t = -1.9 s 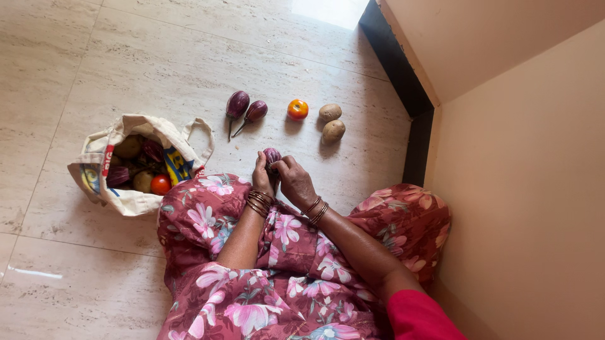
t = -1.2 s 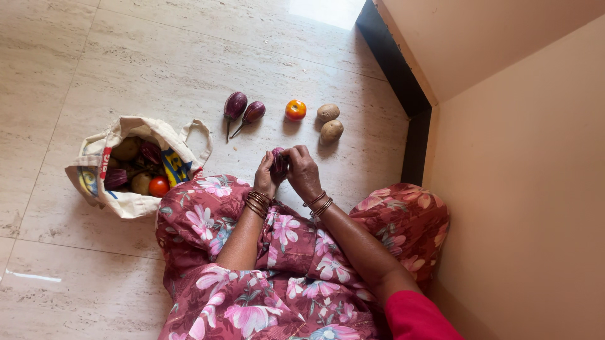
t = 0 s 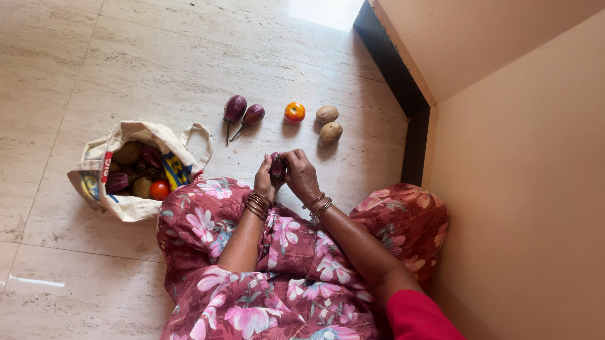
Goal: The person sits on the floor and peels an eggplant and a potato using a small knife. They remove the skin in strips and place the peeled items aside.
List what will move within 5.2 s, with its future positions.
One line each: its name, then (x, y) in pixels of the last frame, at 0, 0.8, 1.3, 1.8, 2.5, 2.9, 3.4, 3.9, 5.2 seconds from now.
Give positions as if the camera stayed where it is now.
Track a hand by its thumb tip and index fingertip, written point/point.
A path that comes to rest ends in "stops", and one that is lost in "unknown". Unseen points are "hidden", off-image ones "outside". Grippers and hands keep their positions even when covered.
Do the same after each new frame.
small purple striped eggplant: (277, 165) (276, 168) (271, 137) (263, 118) (250, 89) stops
purple striped eggplant with long stem: (116, 181) (116, 181) (116, 181) (116, 181) hidden hidden (252, 163) (271, 170) (277, 172)
left hand: (265, 155)/(278, 156) (270, 156)/(279, 156) (272, 136)/(270, 128) (262, 91)/(262, 84) (164, 145)/(158, 143) (151, 163)/(140, 161) (243, 139)/(257, 147) (262, 149)/(275, 156) (273, 151)/(278, 157)
right hand: (287, 165)/(282, 156) (286, 166)/(282, 160) (299, 153)/(295, 148) (293, 158)/(288, 154) (292, 159)/(287, 154) (293, 163)/(289, 159) (292, 153)/(287, 147) (279, 168)/(275, 166) (284, 161)/(280, 157)

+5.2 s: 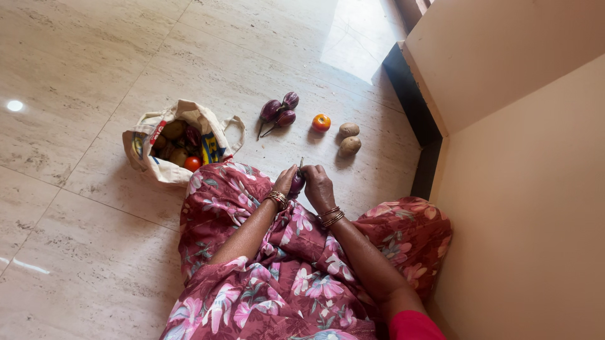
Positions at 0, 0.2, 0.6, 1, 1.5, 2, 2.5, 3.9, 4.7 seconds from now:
right hand: (306, 173)/(302, 169) (297, 183)/(294, 177) (305, 174)/(302, 170) (304, 173)/(300, 168) (305, 171)/(302, 166) (303, 174)/(301, 169) (298, 178)/(294, 172) (301, 175)/(297, 168) (302, 172)/(299, 168)

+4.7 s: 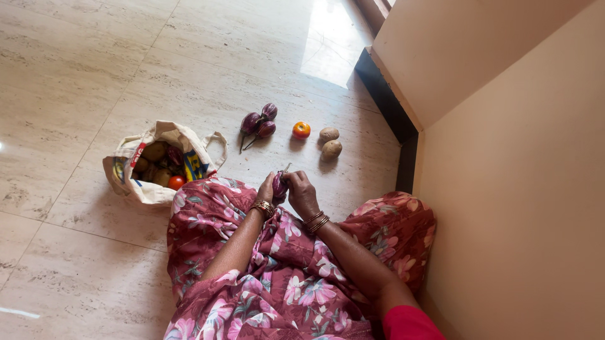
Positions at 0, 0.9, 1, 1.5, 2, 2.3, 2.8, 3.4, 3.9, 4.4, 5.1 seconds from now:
right hand: (288, 180)/(284, 176) (280, 195)/(276, 188) (283, 190)/(280, 185) (282, 194)/(278, 188) (285, 196)/(279, 187) (295, 180)/(292, 176) (292, 182)/(289, 177) (291, 185)/(287, 180) (284, 189)/(280, 184) (287, 187)/(283, 183) (284, 193)/(279, 187)

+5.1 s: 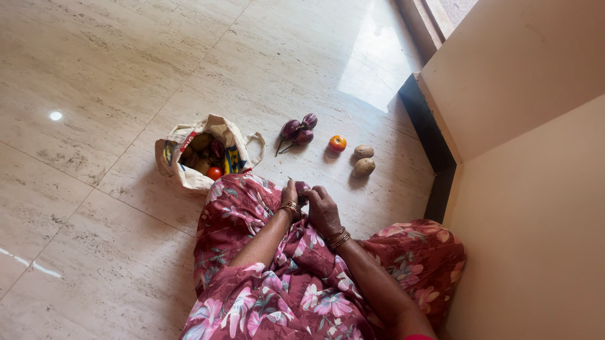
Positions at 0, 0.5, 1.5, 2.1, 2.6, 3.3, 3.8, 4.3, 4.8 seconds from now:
left hand: (292, 177)/(303, 185) (285, 174)/(296, 180) (303, 177)/(308, 184) (301, 177)/(307, 188) (302, 177)/(309, 189) (302, 178)/(310, 187) (304, 178)/(312, 188) (306, 179)/(312, 188) (304, 174)/(312, 184)

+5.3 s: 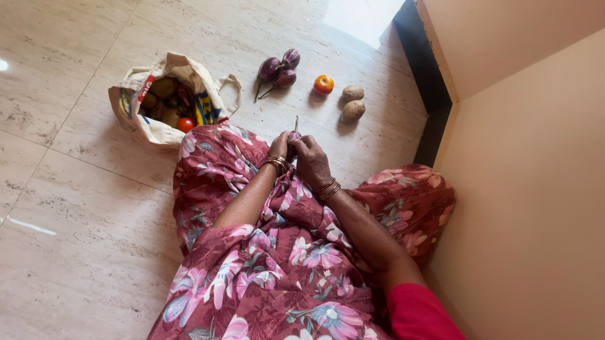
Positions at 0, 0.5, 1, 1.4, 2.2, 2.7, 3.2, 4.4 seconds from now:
right hand: (297, 151)/(292, 141) (302, 142)/(297, 136) (305, 141)/(300, 134) (294, 149)/(289, 142) (300, 148)/(298, 143) (306, 144)/(303, 139) (310, 141)/(308, 134) (301, 145)/(299, 140)

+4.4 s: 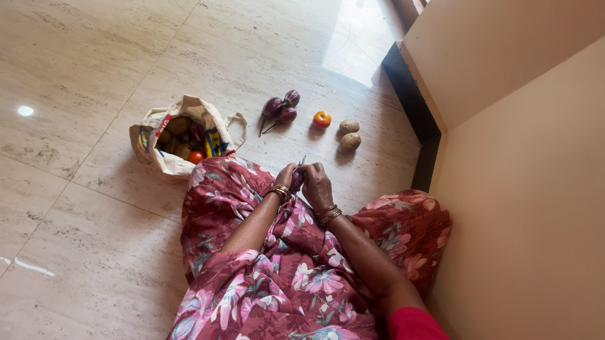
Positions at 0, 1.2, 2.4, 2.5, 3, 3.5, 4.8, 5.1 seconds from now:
right hand: (305, 172)/(303, 168) (305, 176)/(300, 170) (302, 179)/(298, 174) (306, 175)/(302, 169) (306, 175)/(302, 169) (308, 172)/(306, 166) (293, 184)/(294, 178) (300, 178)/(300, 172)

